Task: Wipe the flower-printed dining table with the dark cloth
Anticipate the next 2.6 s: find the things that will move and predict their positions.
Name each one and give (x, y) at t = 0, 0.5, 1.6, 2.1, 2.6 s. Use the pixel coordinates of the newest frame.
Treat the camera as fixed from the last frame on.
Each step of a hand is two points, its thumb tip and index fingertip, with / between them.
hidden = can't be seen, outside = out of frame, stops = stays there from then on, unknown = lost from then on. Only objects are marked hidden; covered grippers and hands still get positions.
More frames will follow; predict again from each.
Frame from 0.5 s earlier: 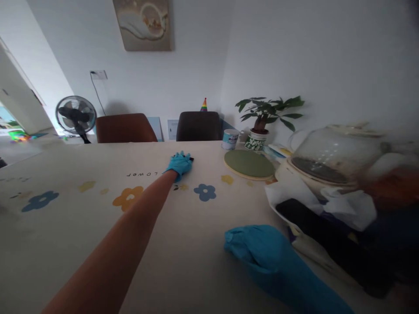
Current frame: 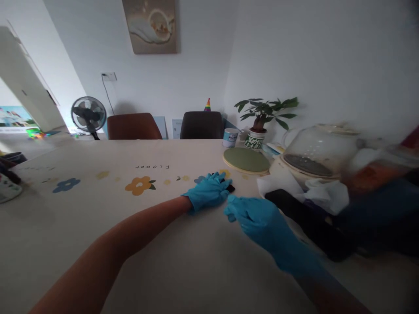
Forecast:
dark wiping cloth: (227, 187) (219, 266) (173, 155) (208, 182) (242, 243)
left hand: (229, 193)/(228, 182) (217, 293)/(234, 259) (175, 154)/(171, 154) (207, 186)/(206, 177) (241, 260)/(239, 228)

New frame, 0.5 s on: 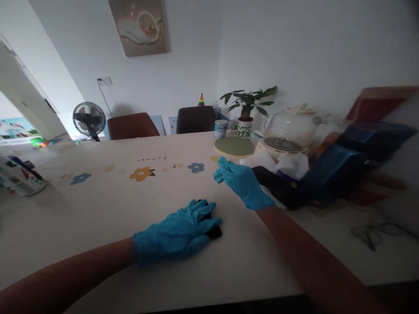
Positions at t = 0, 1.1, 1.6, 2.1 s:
dark wiping cloth: (209, 227) (170, 148) (201, 168) (229, 210)
left hand: (208, 243)/(222, 222) (171, 147)/(169, 148) (200, 170)/(200, 164) (227, 221)/(227, 200)

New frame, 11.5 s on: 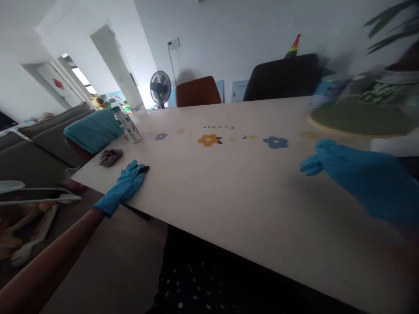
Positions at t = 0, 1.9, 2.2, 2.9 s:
dark wiping cloth: (143, 169) hidden (225, 197) (317, 167)
right hand: (301, 155)/(295, 156) outside outside outside

